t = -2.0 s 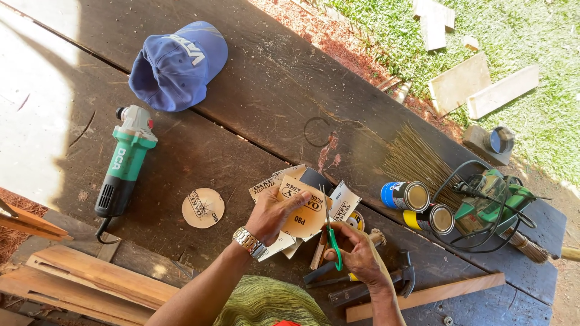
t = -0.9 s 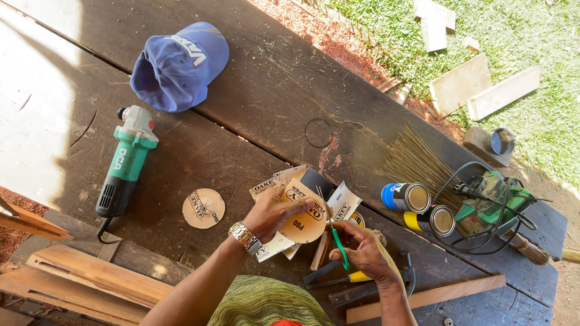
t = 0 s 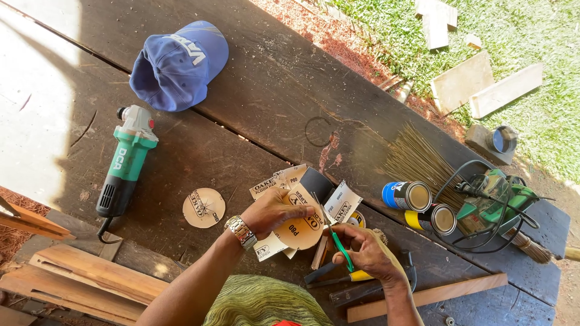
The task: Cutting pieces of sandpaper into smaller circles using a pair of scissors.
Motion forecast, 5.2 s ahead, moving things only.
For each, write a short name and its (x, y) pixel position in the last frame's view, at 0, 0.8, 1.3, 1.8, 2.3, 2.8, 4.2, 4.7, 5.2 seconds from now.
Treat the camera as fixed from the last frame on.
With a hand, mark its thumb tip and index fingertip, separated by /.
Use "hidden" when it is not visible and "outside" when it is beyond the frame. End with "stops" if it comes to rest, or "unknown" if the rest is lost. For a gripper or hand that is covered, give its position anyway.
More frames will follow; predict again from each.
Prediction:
green-handled scissors: (335, 238) (335, 239) (333, 238) (340, 235) (323, 237) (330, 239) stops
P80 sandpaper disc: (299, 222) (299, 226) (297, 227) (301, 236) (305, 213) stops
left hand: (312, 213)/(308, 212) (313, 221)/(309, 222) (313, 221)/(308, 222) (317, 233)/(313, 233) (311, 214)/(310, 199) (313, 207)/(305, 195) (317, 209)/(308, 194) (316, 210)/(308, 195) (318, 213)/(315, 197)
right hand: (332, 259)/(328, 231) (333, 260)/(327, 232) (332, 260)/(325, 235) (341, 263)/(331, 231) (314, 242)/(314, 220) (326, 259)/(321, 227) (323, 254)/(323, 232) stops

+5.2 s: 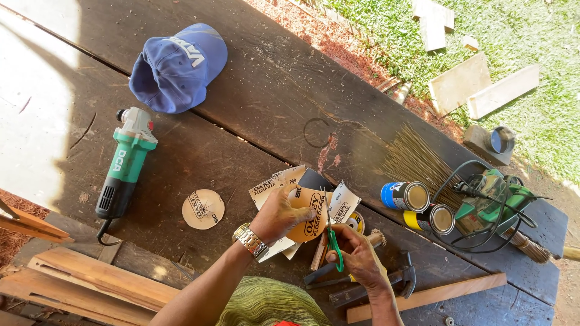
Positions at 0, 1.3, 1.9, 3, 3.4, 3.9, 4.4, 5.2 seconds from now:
green-handled scissors: (332, 236) (334, 239) (334, 240) (401, 209) (354, 214) (336, 232) (328, 239) (326, 238)
P80 sandpaper disc: (305, 214) (303, 223) (301, 228) (226, 167) (198, 185) (206, 182) stops
Oakey floor sandpaper piece: (264, 189) (264, 189) (264, 189) (264, 189) (264, 189) (264, 189) (287, 193) (307, 189)
left hand: (317, 213)/(313, 198) (315, 224)/(314, 209) (313, 231)/(311, 217) (224, 172)/(230, 157) (185, 187)/(186, 175) (244, 189)/(239, 176) (269, 185)/(270, 180) (295, 194)/(296, 188)
right hand: (325, 255)/(323, 234) (331, 259)/(327, 233) (331, 264)/(327, 237) (412, 232)/(395, 190) (351, 228)/(349, 202) (335, 238)/(334, 220) (324, 246)/(324, 227) (318, 253)/(320, 218)

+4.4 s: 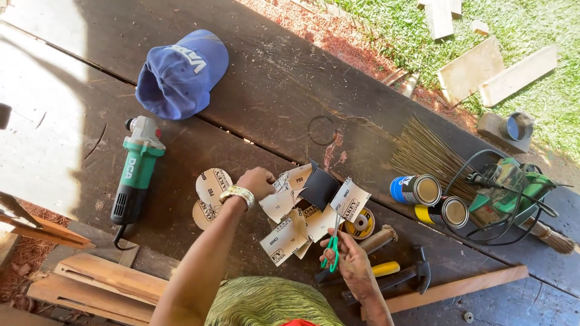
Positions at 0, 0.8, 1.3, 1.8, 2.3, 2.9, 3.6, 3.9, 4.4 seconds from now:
Oakey floor sandpaper piece: (280, 200) (290, 199) (292, 216) (290, 220) (290, 221) (286, 223) (283, 224) (285, 226) (281, 228)
left hand: (273, 189)/(274, 184) (297, 197)/(298, 192) (308, 207)/(305, 201) (311, 211)/(307, 205) (310, 212)/(306, 208) (313, 211)/(311, 210) (312, 211)/(313, 209) (314, 215)/(313, 213) (312, 216)/(313, 211)
right hand: (329, 249)/(329, 229) (322, 256)/(323, 221) (321, 259)/(321, 229) (326, 261)/(323, 228) (331, 262)/(327, 228) stops

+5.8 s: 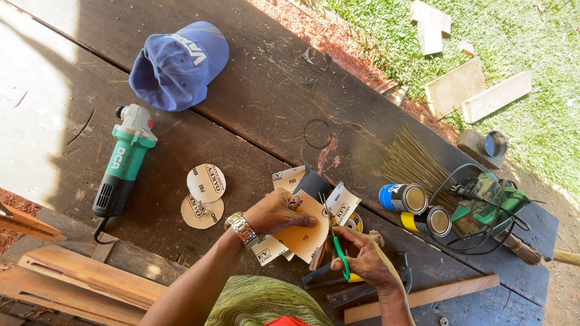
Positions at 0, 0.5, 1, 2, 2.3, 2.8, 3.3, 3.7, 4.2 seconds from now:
green-handled scissors: (335, 241) (336, 241) (344, 227) (335, 237) (335, 238) (337, 238) (335, 238) (335, 236) (340, 240)
Oakey floor sandpaper piece: (303, 227) (301, 230) (305, 230) (309, 209) (309, 210) (310, 209) (307, 211) (306, 211) (308, 216)
left hand: (313, 222)/(310, 220) (310, 226)/(305, 222) (307, 228)/(310, 225) (313, 202)/(314, 200) (312, 200)/(312, 199) (313, 201)/(314, 200) (312, 199)/(313, 201) (313, 198)/(312, 198) (316, 204)/(316, 208)
right hand: (332, 265)/(330, 231) (335, 264)/(330, 233) (336, 243)/(333, 215) (329, 253)/(327, 227) (331, 256)/(326, 229) (329, 257)/(330, 227) (329, 257)/(328, 227) (328, 256)/(329, 225) (337, 262)/(335, 228)

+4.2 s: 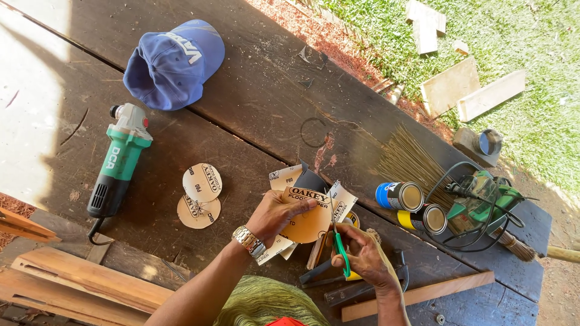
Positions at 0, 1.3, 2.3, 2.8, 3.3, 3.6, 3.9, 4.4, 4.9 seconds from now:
green-handled scissors: (337, 239) (339, 239) (339, 239) (340, 240) (338, 241) (336, 238) (334, 219) (329, 232) (327, 241)
Oakey floor sandpaper piece: (305, 215) (306, 218) (304, 224) (303, 228) (301, 227) (298, 225) (303, 227) (303, 212) (304, 213)
left hand: (314, 203)/(313, 207) (316, 208)/(314, 213) (314, 215)/(313, 218) (315, 222)/(313, 224) (313, 222)/(311, 222) (310, 219)/(307, 221) (305, 227)/(312, 206) (311, 203)/(307, 193) (311, 201)/(305, 195)
right hand: (334, 261)/(332, 226) (336, 260)/(330, 228) (337, 265)/(332, 231) (342, 267)/(332, 235) (338, 267)/(330, 236) (335, 259)/(329, 233) (321, 237)/(327, 210) (319, 247)/(322, 220) (320, 258)/(319, 226)

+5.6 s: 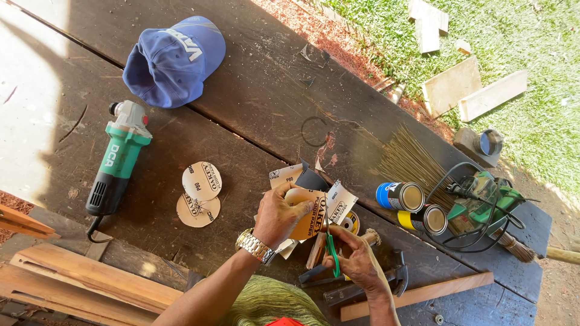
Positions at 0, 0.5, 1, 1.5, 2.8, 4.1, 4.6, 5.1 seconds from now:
Oakey floor sandpaper piece: (304, 214) (304, 212) (304, 212) (305, 217) (302, 223) (299, 228) (300, 231) (299, 235)
left hand: (312, 203)/(305, 197) (313, 203)/(308, 197) (313, 203)/(311, 197) (316, 209)/(313, 202) (315, 216)/(313, 208) (311, 224)/(310, 218) (313, 229)/(314, 221) (312, 234)/(312, 226)
right hand: (325, 261)/(325, 228) (324, 261)/(324, 228) (324, 259)/(325, 228) (328, 264)/(326, 228) (333, 264)/(328, 232) (332, 265)/(326, 234) (335, 266)/(328, 238) (333, 270)/(326, 242)

